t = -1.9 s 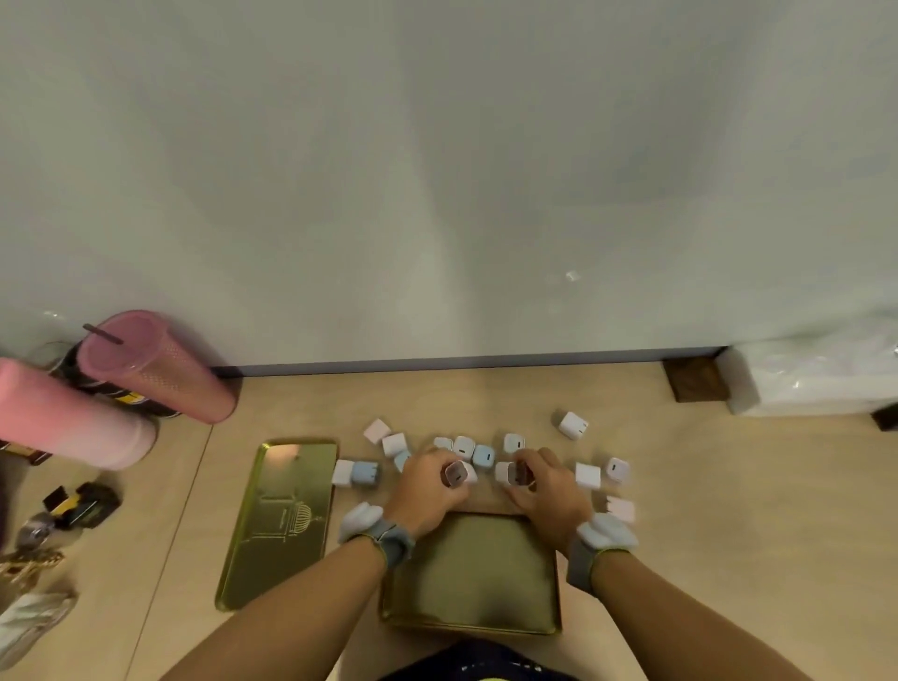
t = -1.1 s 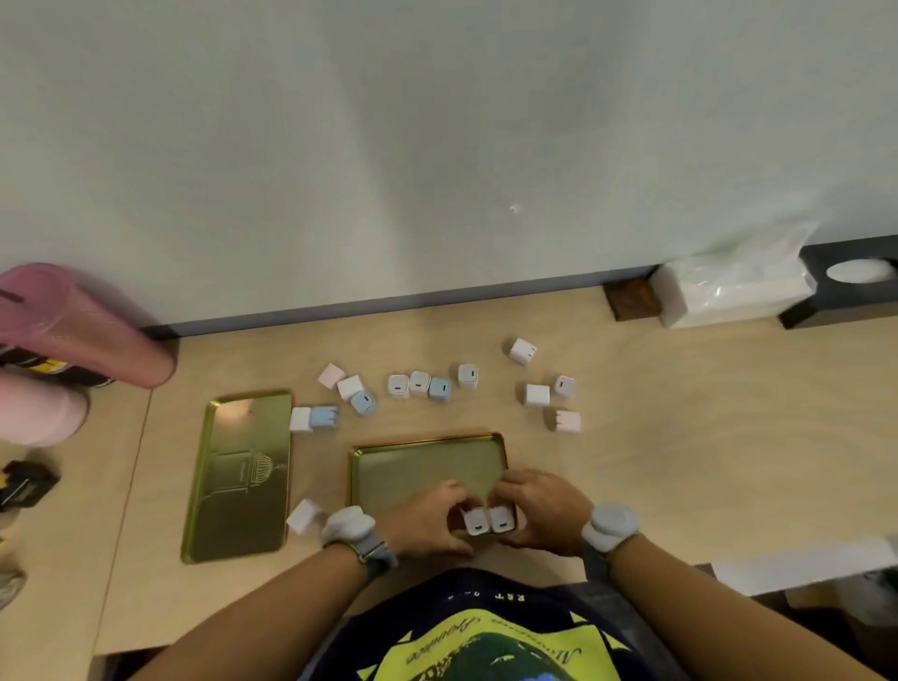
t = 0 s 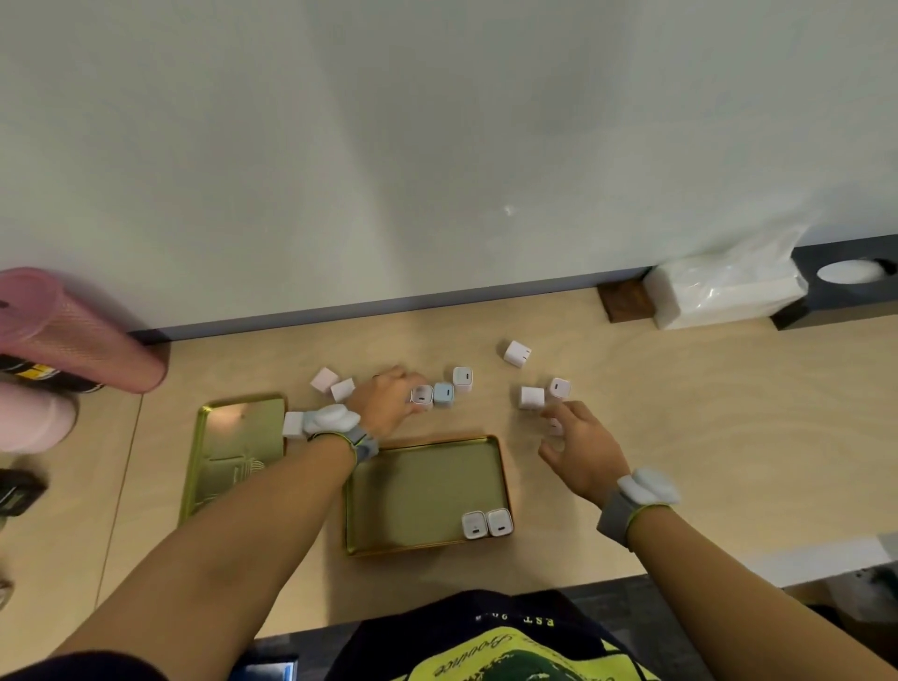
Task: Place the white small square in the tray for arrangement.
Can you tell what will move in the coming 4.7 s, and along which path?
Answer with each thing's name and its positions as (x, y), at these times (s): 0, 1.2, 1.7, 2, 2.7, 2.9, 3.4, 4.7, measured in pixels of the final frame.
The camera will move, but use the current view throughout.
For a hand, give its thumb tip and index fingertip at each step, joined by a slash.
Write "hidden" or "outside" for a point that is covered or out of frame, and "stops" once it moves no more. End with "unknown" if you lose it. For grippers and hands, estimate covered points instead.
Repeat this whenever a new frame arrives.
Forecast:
white charger cube: (421, 396) (455, 530) stops
white charger cube: (532, 397) (489, 474) (487, 479) (418, 497) (391, 511) (401, 530) (407, 537) hidden
white charger cube: (295, 522) (295, 522) (295, 522) (295, 522) (295, 522) (295, 522) (295, 522) (338, 499)
left hand: (423, 406)/(424, 385) (455, 556)/(463, 504) (455, 547)/(452, 481) (393, 498)/(398, 479) (397, 516)/(389, 498) (407, 534)/(401, 516) (407, 537)/(403, 525) (332, 489)/(361, 493)
right hand: (544, 444)/(543, 416) (485, 486)/(487, 460) (479, 495)/(483, 470) (418, 514)/(419, 493) (369, 533)/(396, 507) (404, 565)/(417, 501) (417, 554)/(427, 521) (327, 530)/(329, 483)

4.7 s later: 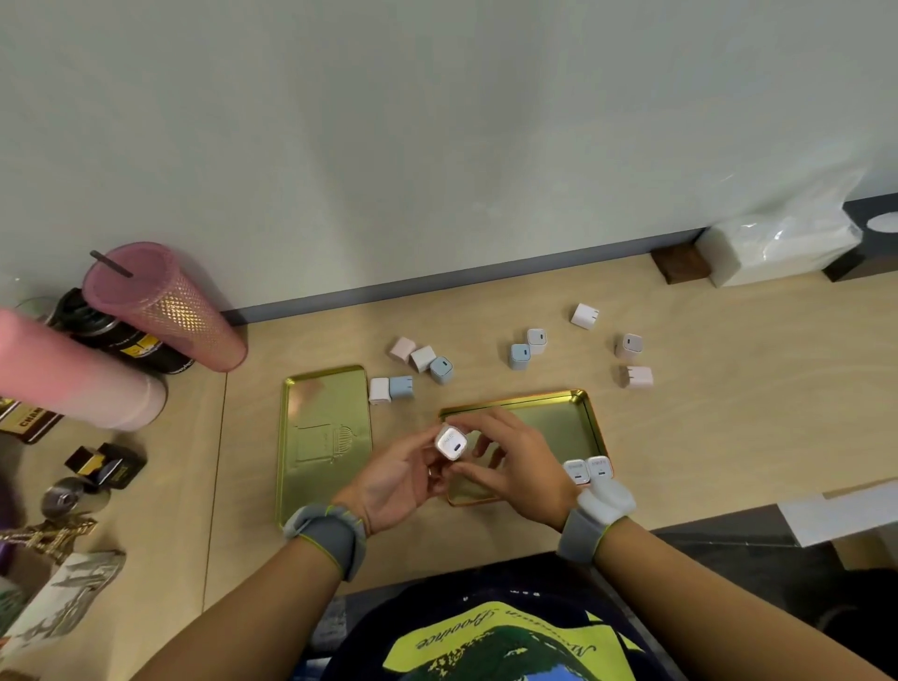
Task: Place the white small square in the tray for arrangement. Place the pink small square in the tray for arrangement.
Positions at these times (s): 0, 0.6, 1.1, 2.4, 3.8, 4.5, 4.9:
white charger cube: (450, 442) (482, 475) (483, 486) stops
white charger cube: (379, 390) (380, 389) (379, 395) (458, 455) (462, 491) stops
white charger cube: (536, 340) (536, 340) (536, 340) (536, 340) (538, 333) (544, 337) (568, 435)
white charger cube: (585, 315) (585, 315) (585, 315) (585, 315) (588, 310) (596, 325) (612, 376)
left hand: (449, 430)/(472, 435) (384, 393)/(384, 378) (382, 408)/(383, 383) (468, 462)/(464, 442) (559, 336)/(538, 321) (551, 348)/(549, 331) (577, 436)/(579, 416)
right hand: (452, 465)/(448, 421) (476, 479)/(473, 460) (473, 498)/(469, 468) (494, 508)/(486, 450) (608, 330)/(603, 309) (598, 336)/(598, 318) (608, 386)/(620, 372)

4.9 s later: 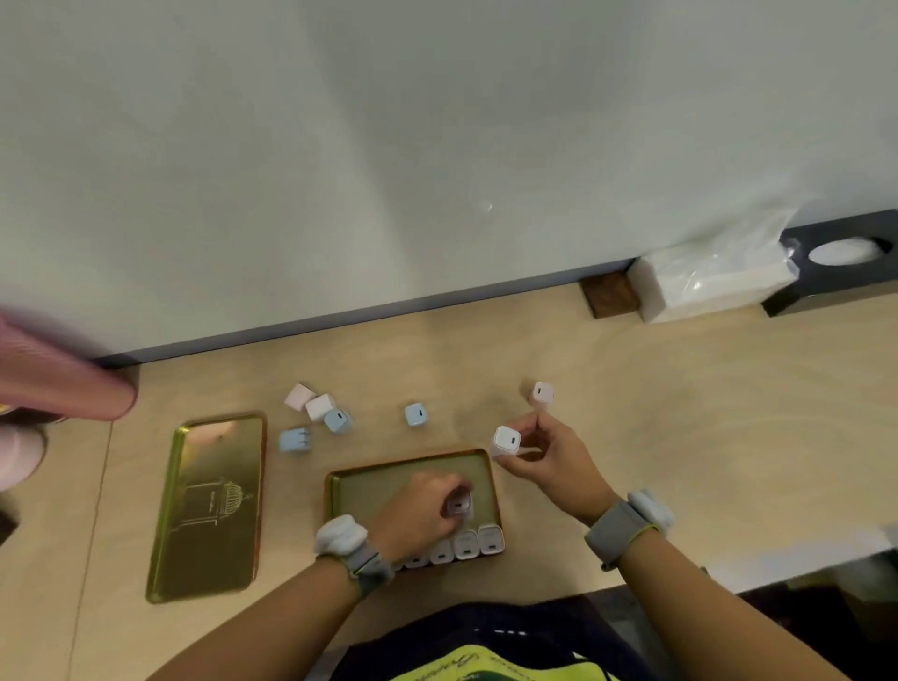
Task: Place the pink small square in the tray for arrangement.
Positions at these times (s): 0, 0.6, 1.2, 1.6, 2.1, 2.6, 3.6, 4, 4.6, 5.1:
white charger cube: (459, 504) (474, 513) (489, 521) stops
white charger cube: (507, 441) (478, 491) (463, 524) stops
white charger cube: (320, 407) (320, 407) (320, 407) (317, 412) (324, 396) (417, 479) (436, 521) stops
pink charger cube: (545, 433) (545, 433) (545, 433) (545, 433) (545, 433) (545, 433) (545, 433) (545, 433) (544, 431) (497, 419)
left hand: (466, 507)/(475, 481) (477, 487)/(483, 468) (460, 516)/(460, 510) (322, 415)/(328, 421) (323, 411)/(325, 386) (405, 493)/(423, 479) (434, 535)/(428, 526) (396, 466)/(403, 468) (464, 425)/(465, 414) (501, 434)/(500, 409)
right hand: (498, 457)/(514, 439) (462, 509)/(482, 488) (490, 568)/(478, 509) (457, 515)/(463, 487) (483, 513)/(479, 493) (395, 499)/(412, 467) (460, 575)/(457, 502) (460, 539)/(470, 491) (539, 442)/(540, 415) (515, 432)/(499, 395)

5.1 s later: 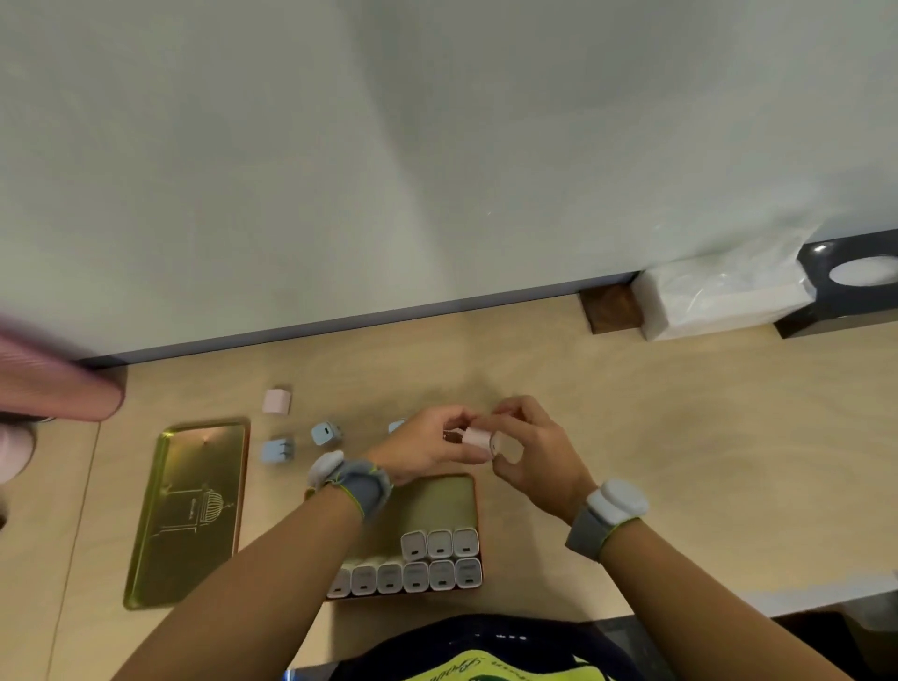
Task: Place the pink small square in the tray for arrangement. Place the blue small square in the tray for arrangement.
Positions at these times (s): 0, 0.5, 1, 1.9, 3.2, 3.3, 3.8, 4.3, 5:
pink charger cube: (478, 441) (427, 464) (387, 546) hidden hidden hidden hidden hidden (387, 552)
pink charger cube: (530, 419) (529, 428) (485, 466) (359, 553) stops
pink charger cube: (276, 402) (276, 402) (276, 402) (276, 402) (324, 540) (331, 529) (337, 553) stops
blue charger cube: (275, 451) (275, 451) (275, 451) (275, 451) (275, 451) (275, 451) (275, 451) (276, 448) (359, 484)
left hand: (481, 457)/(483, 429) (430, 486)/(425, 459) (378, 565)/(391, 537) (256, 432)/(259, 423) (314, 539)/(338, 533) (313, 523)/(346, 519) (338, 555)/(328, 545) (276, 461)/(279, 432) (377, 509)/(375, 471)
right hand: (497, 455)/(482, 416) (521, 439)/(519, 421) (474, 479)/(474, 456) (328, 595)/(341, 546) (345, 601)/(359, 542) (345, 601)/(359, 542) (346, 601)/(361, 540) (337, 601)/(356, 535) (365, 481)/(363, 469)

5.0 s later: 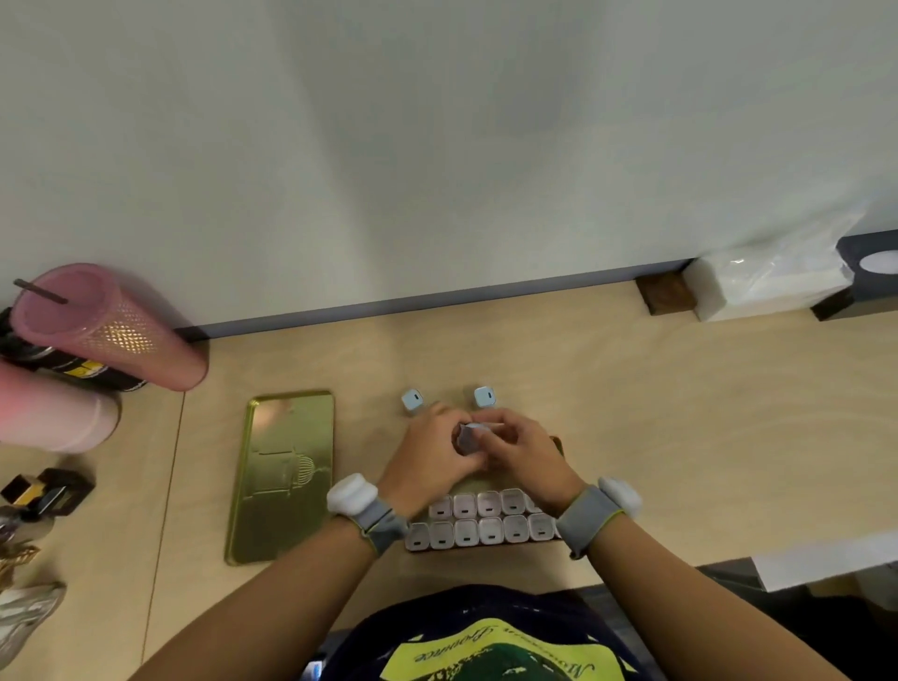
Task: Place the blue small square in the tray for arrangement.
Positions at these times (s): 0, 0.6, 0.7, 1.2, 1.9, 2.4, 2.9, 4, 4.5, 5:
blue charger cube: (467, 437) (539, 462) (536, 465) (548, 461) (547, 462) (547, 464) (547, 464) (525, 477) stops
blue charger cube: (413, 400) (412, 400) (412, 400) (456, 404) (467, 399) (466, 437) (517, 475) (502, 478) stops
blue charger cube: (484, 397) (484, 397) (484, 397) (484, 397) (484, 397) (495, 415) (559, 415) hidden hidden hidden
left hand: (494, 454)/(484, 424) (424, 409)/(412, 387) (419, 410)/(413, 402) (469, 424)/(462, 398) (476, 408)/(479, 390) (475, 449)/(476, 425) (517, 465)/(522, 449) (497, 481)/(506, 459) (491, 474)/(508, 458) (444, 483)/(453, 486)
right hand: (478, 431)/(471, 422) (533, 481)/(532, 453) (533, 478)/(529, 452) (546, 465)/(541, 445) (551, 452)/(545, 433) (495, 417)/(486, 400) (548, 420)/(558, 407) (545, 548)/(523, 460) stops

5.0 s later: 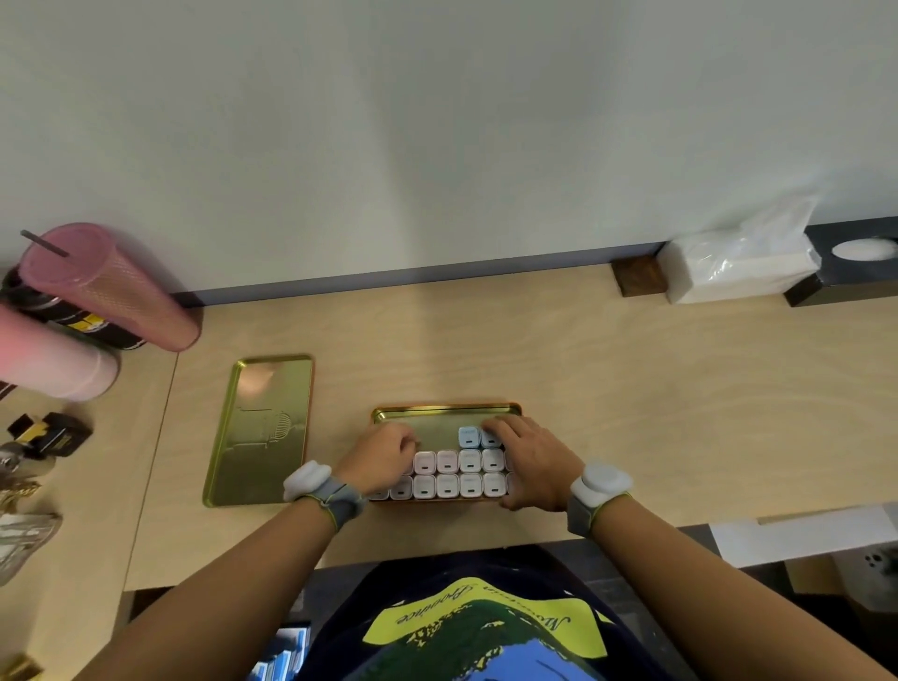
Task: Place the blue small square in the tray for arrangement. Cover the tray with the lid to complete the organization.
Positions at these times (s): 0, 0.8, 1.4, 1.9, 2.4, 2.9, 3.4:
gold tin tray: (446, 452) (446, 452) (446, 452) (446, 452) (439, 416) (433, 382) (427, 350)
orange and gold tin lid: (261, 428) (273, 428) (420, 360) (439, 434) (442, 450) (445, 430) (425, 315)
left hand: (408, 440)/(417, 445) (219, 468)/(210, 471) (388, 402)/(403, 402) (387, 439)/(376, 399) (405, 495)/(367, 409) (399, 476)/(378, 402) (368, 366)/(368, 337)
right hand: (498, 503)/(487, 421) (472, 447)/(468, 418) (499, 362)/(480, 350) (506, 450)/(494, 408) (465, 485)/(524, 421) (469, 463)/(519, 405) (461, 355)/(476, 341)

